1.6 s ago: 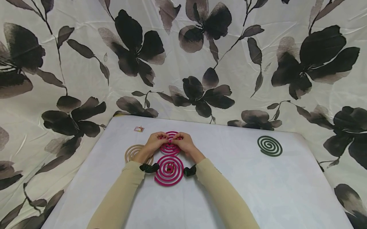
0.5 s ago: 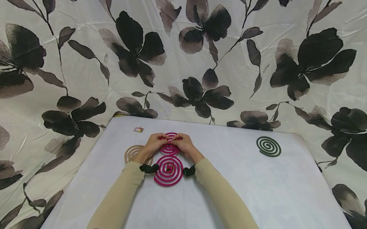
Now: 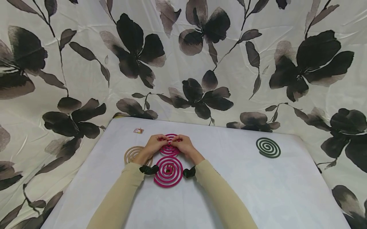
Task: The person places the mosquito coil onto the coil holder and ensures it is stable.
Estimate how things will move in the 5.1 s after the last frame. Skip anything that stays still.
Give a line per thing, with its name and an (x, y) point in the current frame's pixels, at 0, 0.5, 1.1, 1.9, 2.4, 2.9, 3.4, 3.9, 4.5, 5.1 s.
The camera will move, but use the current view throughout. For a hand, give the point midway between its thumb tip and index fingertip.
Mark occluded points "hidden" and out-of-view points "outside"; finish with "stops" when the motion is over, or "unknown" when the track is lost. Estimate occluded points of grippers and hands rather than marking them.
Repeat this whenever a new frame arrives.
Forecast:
left hand: (164, 140) (165, 140) (164, 139) (161, 133) (164, 124) (182, 122) (199, 128) (212, 135) (228, 139) (239, 141)
right hand: (166, 142) (167, 142) (175, 141) (194, 139) (208, 134) (222, 134) (238, 137) (249, 136) (263, 137) (276, 140)

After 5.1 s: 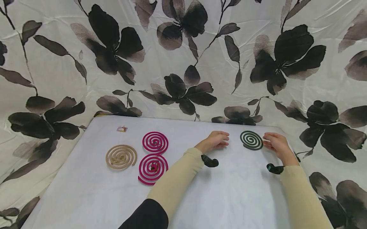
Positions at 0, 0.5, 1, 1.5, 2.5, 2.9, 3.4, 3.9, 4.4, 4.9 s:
green mosquito coil: (251, 140) (251, 140) (251, 140) (251, 140) (249, 143) (249, 142) (246, 144) (237, 149) (227, 151) (218, 150)
left hand: (223, 137) (226, 135) (230, 139) (233, 142) (233, 144) (234, 139) (232, 140) (223, 144) (212, 146) (204, 145)
right hand: (258, 134) (260, 137) (260, 138) (257, 139) (250, 139) (250, 138) (245, 140) (237, 144) (228, 146) (220, 146)

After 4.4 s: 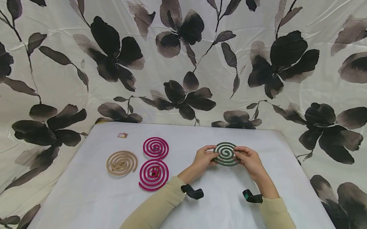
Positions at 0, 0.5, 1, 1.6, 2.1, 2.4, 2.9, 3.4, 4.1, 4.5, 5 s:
green mosquito coil: (227, 154) (218, 153) (208, 152) (196, 152) (189, 155) (186, 157) (178, 160) (175, 163) (168, 162) stops
left hand: (212, 150) (204, 148) (194, 148) (181, 148) (175, 151) (173, 152) (164, 156) (154, 159) (119, 149) (112, 143) (110, 135)
right hand: (228, 150) (220, 150) (210, 150) (198, 151) (191, 154) (186, 155) (177, 158) (173, 160) (167, 158) stops

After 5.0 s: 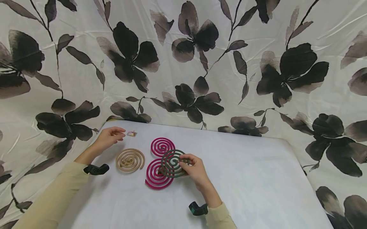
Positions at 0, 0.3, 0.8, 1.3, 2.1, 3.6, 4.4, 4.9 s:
small metal coil holder: (132, 134) (132, 134) (132, 134) (133, 134) hidden (142, 140) stops
left hand: (121, 132) (122, 130) (124, 129) (129, 130) (134, 132) (139, 138) (140, 137) (138, 134)

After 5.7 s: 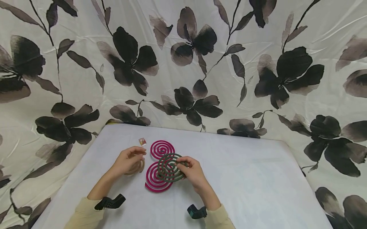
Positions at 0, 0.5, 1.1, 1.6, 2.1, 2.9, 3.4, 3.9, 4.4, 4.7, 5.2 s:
green mosquito coil: (171, 167) (169, 167) (166, 170) (162, 167) (157, 162) (149, 152) (147, 148) (146, 141) (143, 137) stops
left hand: (140, 152) (151, 157) (156, 164) (155, 162) (148, 158) (141, 149) (139, 144) (139, 138) (137, 133) stops
right hand: (172, 163) (169, 161) (166, 162) (162, 159) (157, 156) (149, 147) (146, 143) (145, 137) (142, 133) (140, 131) (138, 133)

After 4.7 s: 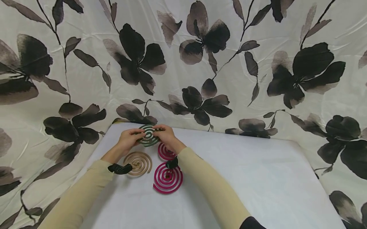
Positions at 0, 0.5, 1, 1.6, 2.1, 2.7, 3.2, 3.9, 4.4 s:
right hand: (147, 131) (145, 133) (146, 134) (147, 136) stops

